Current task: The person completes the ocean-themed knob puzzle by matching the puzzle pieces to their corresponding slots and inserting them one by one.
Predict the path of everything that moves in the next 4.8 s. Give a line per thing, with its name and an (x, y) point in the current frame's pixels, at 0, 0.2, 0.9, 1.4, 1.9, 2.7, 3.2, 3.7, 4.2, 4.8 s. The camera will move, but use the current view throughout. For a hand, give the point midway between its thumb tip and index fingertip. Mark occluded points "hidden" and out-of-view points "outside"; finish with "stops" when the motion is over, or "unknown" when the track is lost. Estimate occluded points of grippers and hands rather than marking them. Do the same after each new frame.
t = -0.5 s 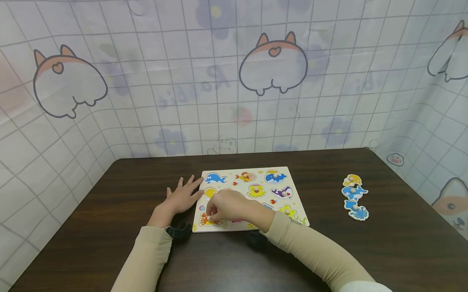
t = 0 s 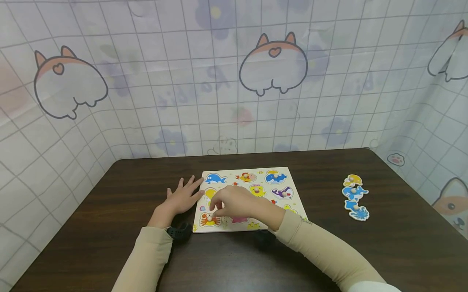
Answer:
right hand: (213, 212) (222, 207) (256, 186) (293, 169) (322, 156) (348, 171) (348, 177) (348, 178) (346, 176) (341, 173)

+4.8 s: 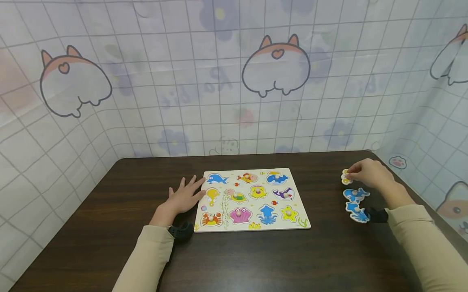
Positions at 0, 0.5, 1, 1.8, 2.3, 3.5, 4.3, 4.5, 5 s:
yellow seahorse puzzle piece: (347, 177) (332, 174) (311, 174) (272, 183) (250, 185) (217, 195) (212, 196) stops
right hand: (342, 174) (326, 172) (305, 173) (267, 182) (246, 182) (216, 190) (210, 195) stops

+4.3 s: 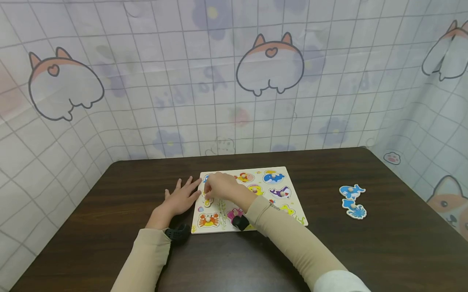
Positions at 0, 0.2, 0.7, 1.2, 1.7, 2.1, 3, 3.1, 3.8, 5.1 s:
right hand: (207, 195) (207, 195) (208, 194) (213, 187) (225, 184) (240, 184) (282, 173) (289, 172) (322, 169) (343, 187)

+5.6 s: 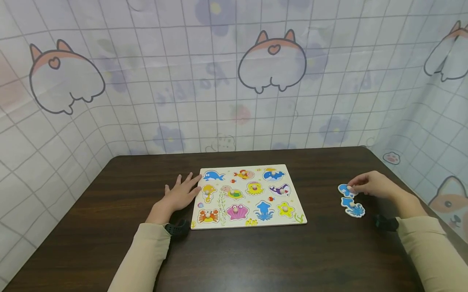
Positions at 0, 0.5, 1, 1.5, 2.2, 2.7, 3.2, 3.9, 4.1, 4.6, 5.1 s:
blue whale puzzle piece: (349, 190) (347, 185) (335, 175) (316, 167) (289, 162) (271, 159) (253, 160) (233, 165) (229, 168) (219, 171) (211, 174)
right hand: (343, 187) (342, 182) (332, 174) (314, 165) (287, 161) (271, 159) (253, 159) (234, 165) (230, 167) (219, 170) (212, 172)

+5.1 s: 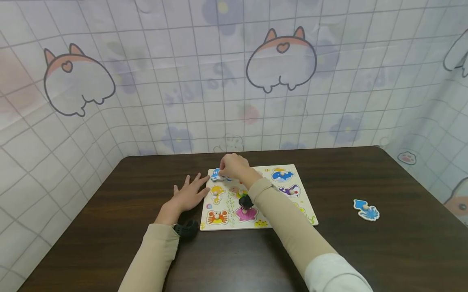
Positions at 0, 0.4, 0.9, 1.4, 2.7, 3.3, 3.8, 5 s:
right hand: (220, 172) (220, 174) (220, 174) (220, 174) (232, 165) (250, 165) (269, 168) (335, 191)

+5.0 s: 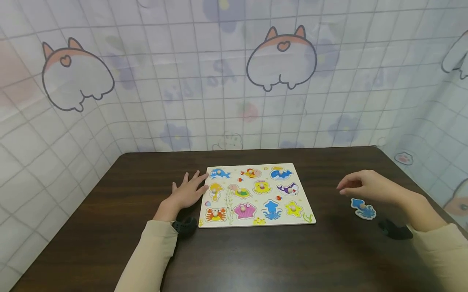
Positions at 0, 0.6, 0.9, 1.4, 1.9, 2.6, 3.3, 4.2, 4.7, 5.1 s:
blue squid puzzle piece: (363, 209) (363, 208) (363, 208) (363, 208) (357, 207) (325, 194) (294, 192) (273, 209) stops
right hand: (333, 190) (355, 203) (358, 203) (357, 204) (351, 202) (321, 192) (290, 190) (271, 204) stops

